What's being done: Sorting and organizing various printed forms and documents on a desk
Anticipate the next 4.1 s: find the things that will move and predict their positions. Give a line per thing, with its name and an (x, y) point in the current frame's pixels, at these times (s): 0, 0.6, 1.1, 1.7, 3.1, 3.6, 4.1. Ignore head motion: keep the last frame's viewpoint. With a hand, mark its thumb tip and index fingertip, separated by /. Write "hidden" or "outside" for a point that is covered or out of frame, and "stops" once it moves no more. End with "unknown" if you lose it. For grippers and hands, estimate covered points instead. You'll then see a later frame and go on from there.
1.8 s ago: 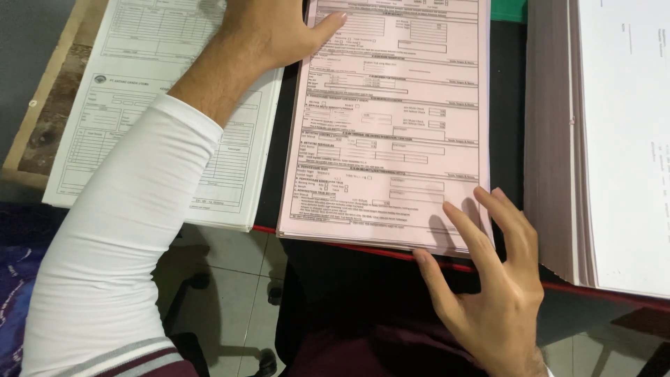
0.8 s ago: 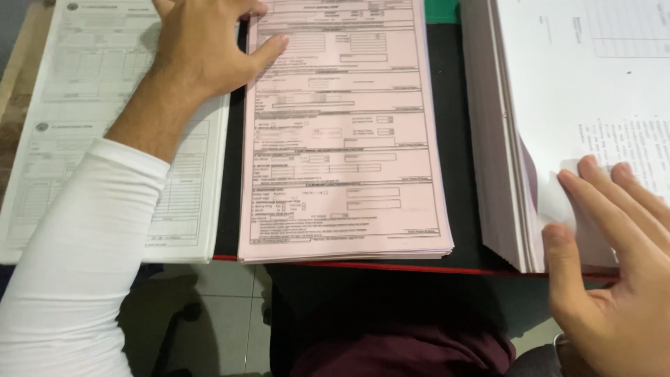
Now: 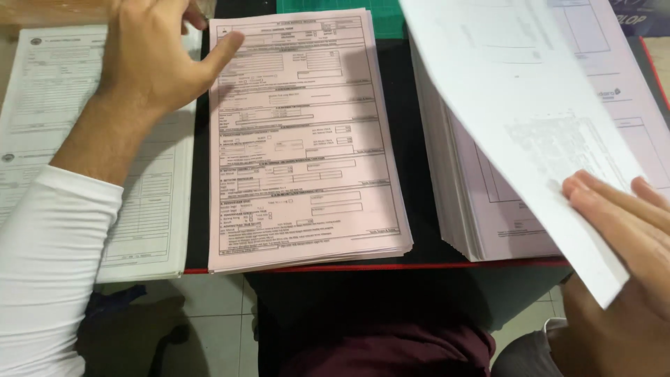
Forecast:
white sheet with small table and text: (529, 120) (321, 225) (18, 182) outside (36, 185) (32, 186) (49, 173)
left hand: (241, 36)/(203, 30) (150, 110)/(218, 86) outside (81, 286)/outside (104, 273)/(78, 241) (101, 273)/(66, 240) (69, 266)/(15, 237)
right hand: (588, 275)/(577, 198) outside/(399, 305) (334, 261)/(323, 226) (304, 258)/(295, 229) stops

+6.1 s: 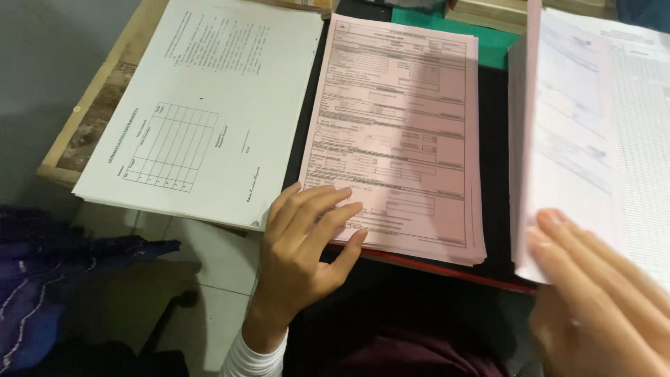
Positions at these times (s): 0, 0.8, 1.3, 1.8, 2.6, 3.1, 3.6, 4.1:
pink warehouse material request form: (571, 136) (393, 132) (393, 130) (394, 129) (397, 128) (396, 139) stops
left hand: (361, 224)/(357, 211) (351, 228)/(334, 178) (371, 243)/(342, 187) (369, 240)/(338, 183) (374, 247)/(347, 180) (397, 127)/(395, 69) (389, 61)/(380, 29) (394, 145)/(392, 69)
right hand: (556, 274)/(549, 242) (389, 255)/(403, 201) (405, 252)/(431, 195) (407, 246)/(431, 197) (406, 247)/(425, 203) (409, 245)/(428, 207) (406, 247)/(430, 208) (402, 252)/(430, 211)

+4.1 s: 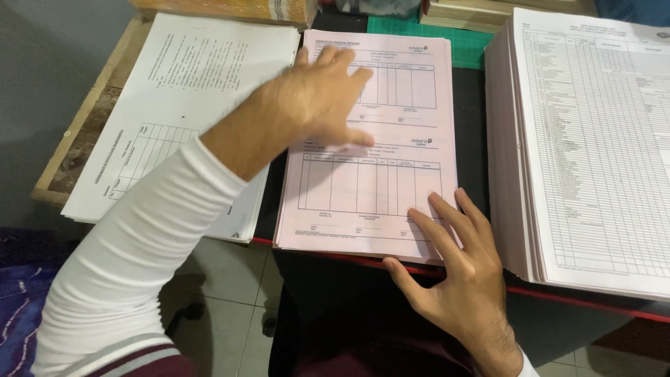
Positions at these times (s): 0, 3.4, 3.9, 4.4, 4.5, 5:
white form with dense grid: (602, 152) hidden (541, 169) (321, 165) (276, 158) (168, 140)
left hand: (377, 150)/(371, 75) (411, 299)/(384, 231) (405, 288)/(381, 202) (243, 212)/(260, 221) (183, 225)/(204, 214) outside/(29, 184)

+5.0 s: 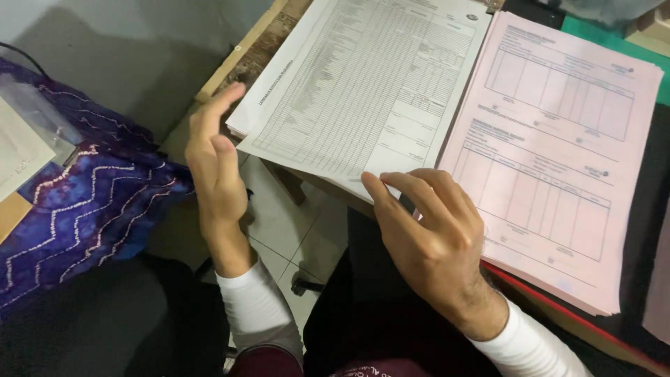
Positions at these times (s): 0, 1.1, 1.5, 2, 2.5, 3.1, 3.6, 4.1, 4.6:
left hand: (219, 140)/(241, 89) (271, 137)/(256, 116) (269, 140)/(264, 111) (268, 141)/(260, 107) (492, 267)/(492, 245) (567, 287)/(542, 264) (550, 271)/(555, 254) (533, 245)/(535, 227) (520, 264)/(493, 194)
right hand: (395, 178)/(370, 180) (370, 192)/(385, 160) (364, 197)/(377, 165) (478, 268)/(493, 242) outside outside outside (543, 285)/(557, 262) (532, 297)/(582, 257)

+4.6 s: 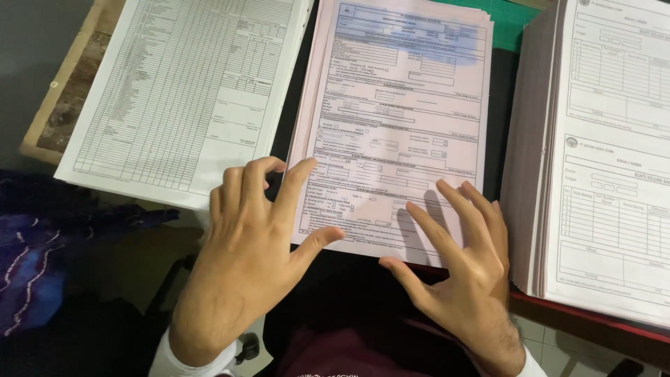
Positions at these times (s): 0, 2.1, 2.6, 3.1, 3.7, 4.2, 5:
white form with two tables: (618, 147) (618, 147) (618, 147) (618, 147) (618, 147) (618, 147) outside
right hand: (381, 256)/(409, 208) (399, 257)/(428, 209) (398, 254)/(429, 202) (392, 257)/(421, 210) (424, 262)/(432, 194) unknown

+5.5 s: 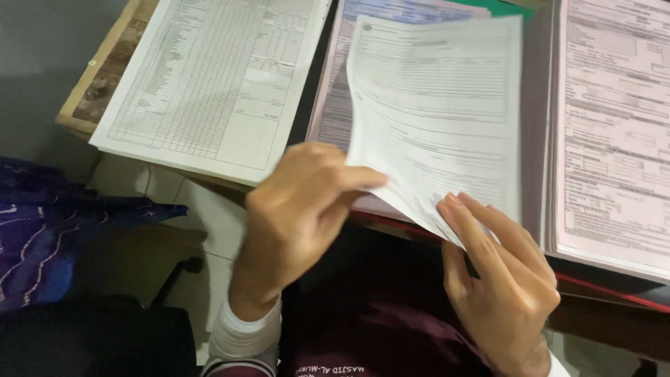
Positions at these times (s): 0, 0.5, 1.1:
white form with two tables: (438, 124) (248, 85) (223, 71)
left hand: (370, 188)/(375, 182) (132, 152)/(142, 141) (105, 142)/(110, 134)
right hand: (464, 217)/(445, 206) (388, 203)/(393, 180) (387, 205)/(400, 177)

